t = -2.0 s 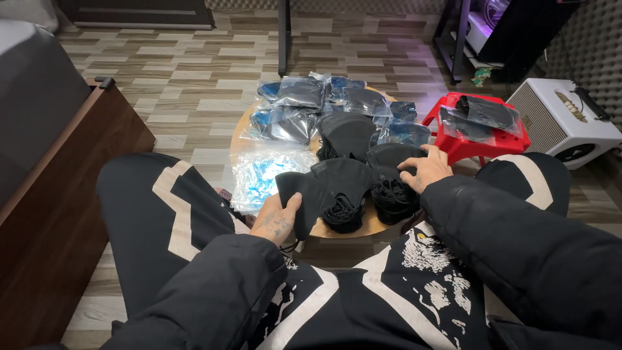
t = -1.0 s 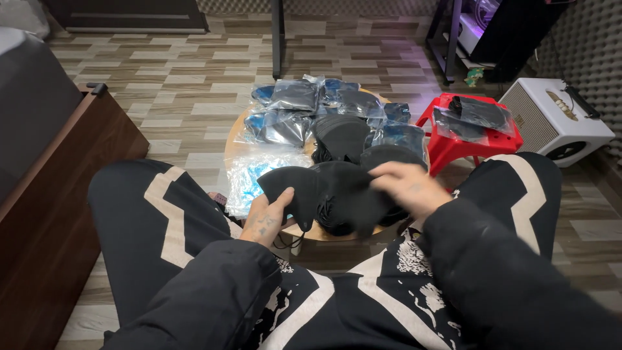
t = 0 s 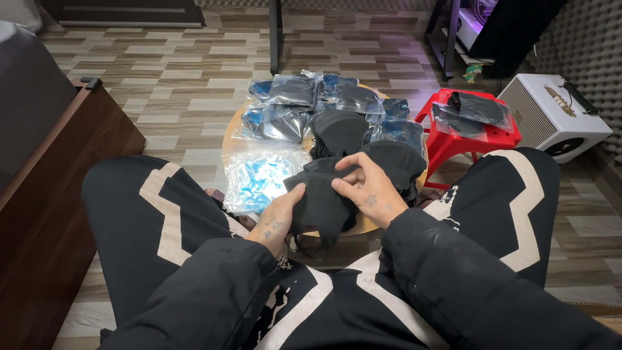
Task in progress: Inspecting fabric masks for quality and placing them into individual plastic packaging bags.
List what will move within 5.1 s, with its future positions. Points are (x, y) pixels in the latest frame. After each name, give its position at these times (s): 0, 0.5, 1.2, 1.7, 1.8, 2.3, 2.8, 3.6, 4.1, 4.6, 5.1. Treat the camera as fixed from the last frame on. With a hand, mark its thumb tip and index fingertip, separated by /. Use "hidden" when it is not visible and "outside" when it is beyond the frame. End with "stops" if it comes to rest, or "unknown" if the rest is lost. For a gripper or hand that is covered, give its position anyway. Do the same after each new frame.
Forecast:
stack of black fabric masks: (309, 198) (316, 197) (299, 203) (299, 204) (299, 203) (300, 204) (297, 192) (307, 203) (318, 198) (315, 199) (295, 199)
black fabric mask: (395, 158) (395, 158) (395, 158) (395, 158) (395, 158) (388, 160) (368, 190) (319, 202) (317, 199) (313, 197) hidden
left hand: (318, 174)/(308, 191) (283, 167)/(297, 158) (294, 188)/(289, 200) (294, 189)/(287, 199) (294, 189)/(287, 200) (295, 191)/(287, 201) (298, 180)/(291, 186) (307, 168)/(304, 196) (285, 167)/(299, 159) (282, 163)/(300, 161) (289, 187)/(282, 197)
right hand: (333, 185)/(336, 168) (336, 179)/(328, 188) (370, 173)/(371, 170) (392, 175)/(391, 168) (392, 176)/(391, 170) (405, 162)/(410, 154) (378, 172)/(369, 166) (326, 184)/(333, 175) (335, 180)/(329, 187) (328, 177)/(321, 188) (372, 170)/(373, 170)

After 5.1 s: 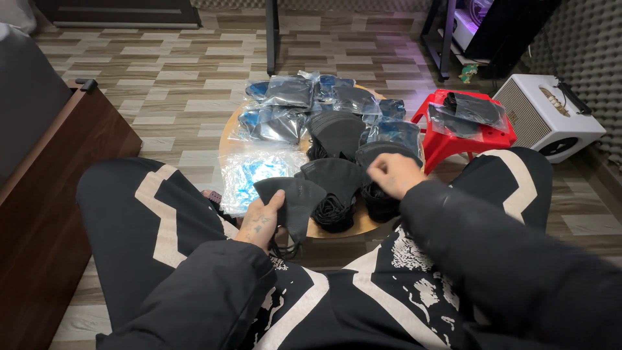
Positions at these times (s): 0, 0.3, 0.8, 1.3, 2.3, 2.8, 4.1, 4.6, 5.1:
stack of black fabric masks: (294, 200) (296, 204) (300, 206) (301, 207) (303, 209) (312, 208) (299, 194) (302, 198) (304, 199)
black fabric mask: (387, 153) (387, 153) (387, 153) (385, 162) (309, 209) (317, 210) hidden hidden hidden
left hand: (288, 189)/(280, 198) (291, 190)/(283, 201) (292, 193)/(283, 201) (289, 197)/(281, 204) (306, 185)/(311, 196) (311, 179)/(301, 202) (296, 192)/(294, 200) stops
right hand: (370, 171)/(372, 171) (391, 174)/(388, 171) (394, 177)/(391, 174) (406, 157)/(406, 148) (326, 193)/(328, 187) (335, 188)/(336, 187) (392, 156)/(387, 156) (393, 178)/(389, 171) (408, 151)/(407, 145)

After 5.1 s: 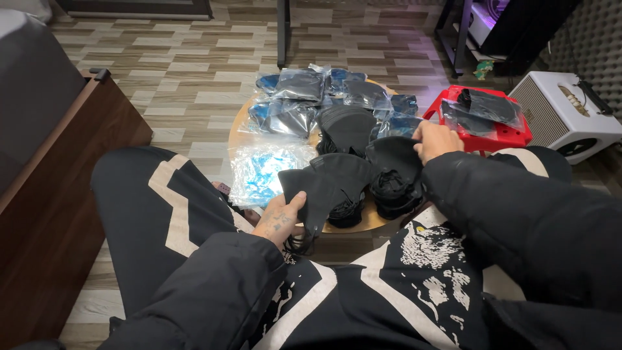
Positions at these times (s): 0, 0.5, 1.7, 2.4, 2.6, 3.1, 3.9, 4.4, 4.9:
stack of black fabric masks: (310, 192) (306, 182) (321, 191) (324, 191) (325, 193) (318, 189) (306, 192) (307, 192) (306, 184)
black fabric mask: (395, 155) (405, 141) (326, 187) (325, 189) (325, 190) hidden hidden hidden hidden
left hand: (305, 189)/(299, 195) (304, 179)/(301, 188) (312, 151)/(316, 176) (291, 162)/(307, 155) (292, 163)/(307, 157) (321, 183)/(316, 192) (304, 185)/(297, 193) (306, 186)/(300, 194) (303, 181)/(299, 187)
right hand: (416, 147)/(416, 141) (432, 120)/(430, 125) (340, 168)/(339, 177) (336, 170)/(331, 181) (336, 171)/(331, 183) (335, 164)/(337, 168) (393, 169)/(392, 162) (412, 149)/(412, 136) (431, 129)/(425, 124)

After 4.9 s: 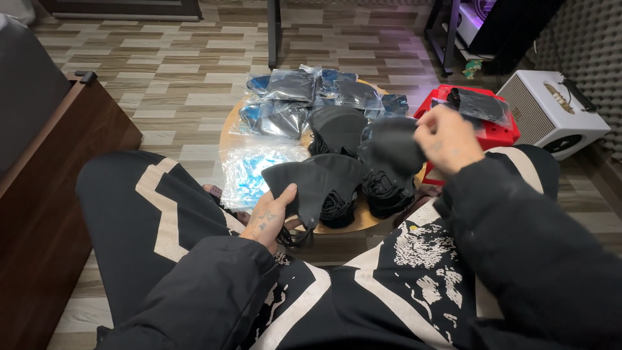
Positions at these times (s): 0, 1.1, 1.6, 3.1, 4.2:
stack of black fabric masks: (299, 187) (314, 198) (317, 194) (303, 198) (310, 199)
black fabric mask: (394, 146) (318, 200) (314, 196) hidden hidden
black fabric mask: hidden (387, 155) (387, 155) (387, 155) (315, 193)
left hand: (297, 184)/(293, 190) (314, 168)/(308, 191) (280, 160)/(302, 154) (308, 193)/(301, 201) (321, 187)/(317, 187)
right hand: (424, 130)/(418, 125) (331, 176)/(333, 184) (331, 172)/(324, 186) (393, 171)/(393, 164) (330, 181)/(329, 173)

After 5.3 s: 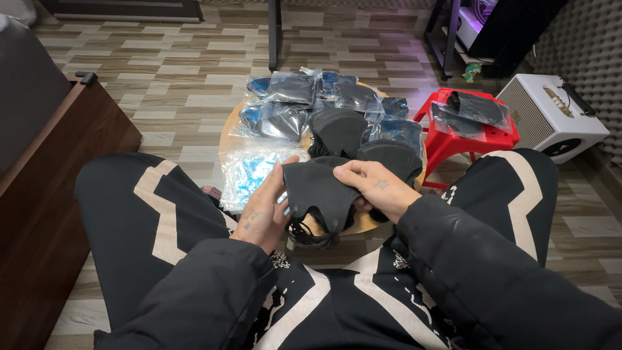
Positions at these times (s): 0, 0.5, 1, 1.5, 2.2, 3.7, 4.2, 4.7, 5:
stack of black fabric masks: (317, 191) (318, 193) (311, 192) (306, 195) (306, 197) (317, 202) (318, 198) (320, 194) (311, 195)
black fabric mask: (391, 156) (391, 156) (391, 156) (391, 156) (384, 160) (320, 204) (318, 199) (319, 197) hidden
left hand: (278, 160)/(298, 154) (282, 161)/(302, 158) (304, 186)/(304, 197) (304, 183)/(304, 195) (303, 187)/(304, 196) (307, 171)/(306, 193) (279, 163)/(301, 158) (290, 160)/(314, 158) (307, 187)/(304, 195)
right hand: (335, 170)/(333, 181) (332, 168)/(326, 184) (340, 162)/(343, 172) (389, 171)/(388, 166) (407, 149)/(405, 143) (331, 181)/(336, 180) (333, 174)/(330, 192) (335, 166)/(332, 180) (341, 165)/(346, 175)

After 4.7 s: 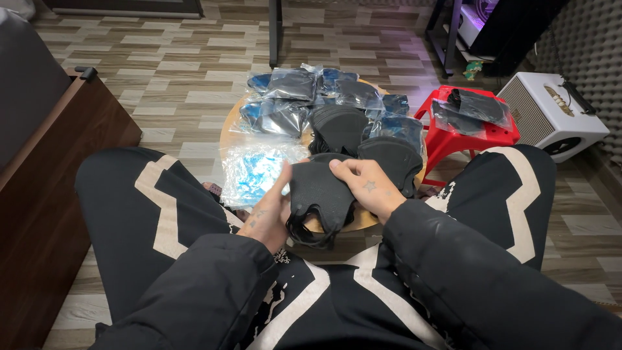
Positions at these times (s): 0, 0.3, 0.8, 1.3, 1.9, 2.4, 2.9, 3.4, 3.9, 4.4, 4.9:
stack of black fabric masks: (320, 190) (311, 191) (305, 193) (306, 193) (304, 189) (308, 198) (315, 196) (320, 193) (318, 193) (320, 196) (305, 193)
black fabric mask: (391, 155) (391, 155) (391, 155) (383, 155) (387, 159) (318, 192) (322, 196) (321, 192) (318, 193) (320, 197) (305, 194)
left hand: (290, 155)/(314, 153) (307, 182)/(304, 190) (300, 184)/(296, 188) (300, 184)/(298, 189) (300, 182)/(295, 187) (304, 170)/(309, 185) (311, 167)/(311, 186) (292, 156)/(313, 153) (285, 158)/(308, 155) (295, 159)/(314, 163) (296, 182)/(291, 190)
right hand: (335, 162)/(332, 176) (341, 161)/(346, 171) (391, 174)/(390, 167) (407, 161)/(409, 149) (410, 140)/(406, 134) (340, 185)/(345, 180) (335, 174)/(341, 170) (338, 170)/(332, 188) (335, 172)/(326, 191) (335, 172)/(330, 188) (376, 165)/(378, 166)

